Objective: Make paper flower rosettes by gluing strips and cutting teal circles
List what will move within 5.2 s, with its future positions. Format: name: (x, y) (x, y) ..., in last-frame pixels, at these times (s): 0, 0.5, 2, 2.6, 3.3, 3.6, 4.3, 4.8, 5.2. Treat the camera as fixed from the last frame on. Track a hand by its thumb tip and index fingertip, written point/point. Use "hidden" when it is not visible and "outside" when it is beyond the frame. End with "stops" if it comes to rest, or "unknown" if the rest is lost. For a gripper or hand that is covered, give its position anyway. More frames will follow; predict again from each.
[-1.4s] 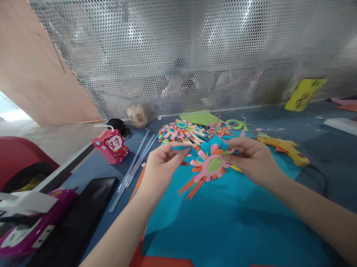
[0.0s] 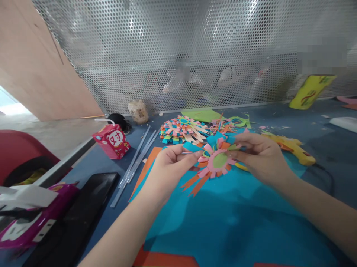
pink and orange paper rosette with green center: (218, 162) (217, 161) (217, 159) (215, 152) (198, 143) (194, 143) (190, 144) stops
yellow hot glue gun: (292, 146) (292, 146) (292, 146) (292, 146) (292, 146) (283, 142) (237, 125) (228, 133) (231, 132)
left hand: (203, 152)/(201, 157) (201, 146)/(201, 155) (207, 160)/(200, 149) (195, 145)/(200, 155) (195, 146)/(190, 151) (194, 144)/(184, 150) (191, 145)/(186, 153) stops
right hand: (225, 154)/(230, 144) (226, 154)/(229, 144) (231, 198)/(218, 195) (234, 161)/(230, 171) (246, 134)/(240, 127) (268, 142)/(285, 144) (242, 142)/(249, 126) (238, 148)/(242, 137) (242, 147)/(245, 135)

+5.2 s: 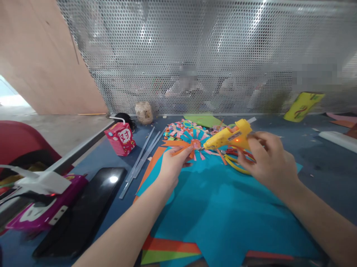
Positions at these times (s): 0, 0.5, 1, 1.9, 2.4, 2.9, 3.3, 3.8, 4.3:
pink and orange paper rosette with green center: (196, 145) (195, 145) (195, 145) (193, 144) (187, 140) (192, 143) (208, 152) (217, 152) (223, 158)
yellow hot glue gun: (232, 136) (231, 138) (230, 139) (225, 146) (238, 138) (261, 144) (277, 148) stops
left hand: (196, 146)/(192, 152) (197, 145)/(192, 152) (196, 146)/(191, 153) (194, 144)/(190, 151) (189, 141)/(183, 148) (193, 143)/(187, 148) (206, 150)/(204, 156) (201, 146)/(211, 156) (192, 143)/(196, 135)
right hand: (240, 150)/(244, 139) (240, 150)/(244, 143) (240, 150)/(244, 144) (240, 153)/(238, 148) (250, 146)/(254, 137) unknown

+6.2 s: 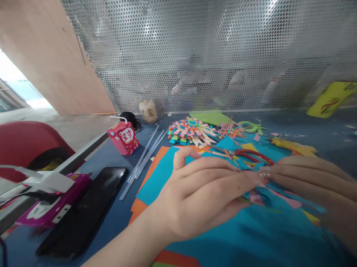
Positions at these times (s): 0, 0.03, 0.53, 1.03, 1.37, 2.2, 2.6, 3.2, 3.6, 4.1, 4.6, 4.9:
pink and orange paper rosette with green center: (267, 189) (266, 189) (253, 189) (258, 185) (258, 184) (256, 183) (251, 175) (232, 174) (232, 177) (233, 177) (233, 178) (235, 164)
left hand: (251, 198)/(261, 190) (250, 197)/(261, 190) (235, 192)/(259, 184) (238, 193)/(252, 175) (235, 191)/(254, 169) (243, 196)/(252, 161) (231, 181)/(228, 147) (215, 156)/(211, 142) (215, 157)/(212, 145) (216, 158)/(214, 147) (215, 160)/(213, 150) (211, 150)/(207, 143)

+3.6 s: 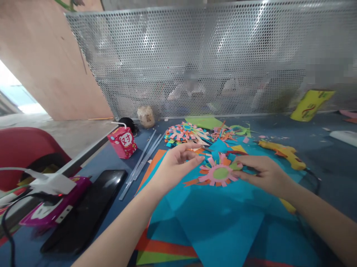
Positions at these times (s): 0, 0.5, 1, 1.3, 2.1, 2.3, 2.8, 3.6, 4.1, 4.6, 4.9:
pink and orange paper rosette with green center: (219, 174) (221, 173) (220, 174) (222, 162) (226, 164) (226, 165) (225, 166) stops
left hand: (204, 157)/(202, 147) (205, 157)/(204, 149) (204, 159)/(204, 150) (201, 150)/(198, 145) (210, 173)/(203, 151) (209, 174)/(203, 153) (207, 170)/(205, 155) (207, 171)/(204, 158) (206, 169)/(203, 158) (206, 171)/(204, 157) (203, 154)/(204, 155)
right hand: (231, 171)/(239, 177) (232, 171)/(239, 177) (232, 172)/(238, 177) (244, 167)/(234, 169) (244, 174)/(237, 175) (242, 174)/(237, 174) (241, 178)/(235, 176) (242, 181)/(234, 179) (243, 179)/(234, 180) (242, 181)/(235, 181) (241, 171)/(236, 172)

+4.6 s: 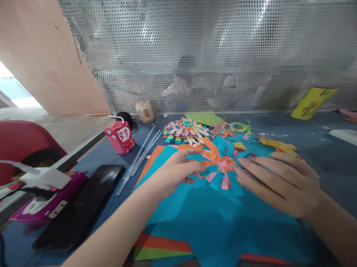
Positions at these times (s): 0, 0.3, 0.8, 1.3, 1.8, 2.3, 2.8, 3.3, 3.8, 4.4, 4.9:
pink and orange paper rosette with green center: (224, 165) (223, 163) (219, 172) (218, 173) (219, 172) (220, 165) (225, 149) (238, 131) (220, 158) (209, 181) (209, 181)
left hand: (206, 167)/(204, 153) (203, 149)/(204, 151) (202, 149)/(200, 142) (202, 152)/(199, 144) (203, 152)/(199, 145) (208, 169)/(200, 150) (187, 165)/(187, 154) (152, 141)/(154, 142) (175, 156)/(167, 148) (171, 153)/(171, 139) (176, 150)/(177, 141)
right hand: (243, 177)/(235, 177) (243, 167)/(237, 168) (229, 167)/(235, 170) (229, 171)/(234, 171) (231, 171)/(237, 171) (232, 162)/(238, 166) (238, 145)/(236, 143) (249, 134)/(251, 132) (236, 162)/(228, 159) (233, 159)/(225, 157) (271, 145)/(298, 151)

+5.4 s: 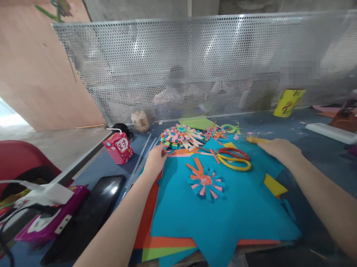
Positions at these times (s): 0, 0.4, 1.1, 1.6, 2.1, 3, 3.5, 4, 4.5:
pink and orange paper rosette with green center: (206, 181) (206, 181) (206, 181) (206, 181) (206, 181) (206, 181) (205, 176) (204, 166) (212, 160)
yellow hot glue gun: (260, 132) (253, 120) (227, 137) (227, 138) (226, 138) (258, 142) stops
teal paper strip: hidden (180, 151) (189, 152) (189, 152) (190, 151) (181, 146) stops
left hand: (167, 154)/(170, 147) (183, 150)/(183, 153) (194, 154)/(194, 159) (192, 154)/(193, 157) (194, 155)/(194, 159) (183, 147)/(182, 143) (178, 146)/(178, 144) stops

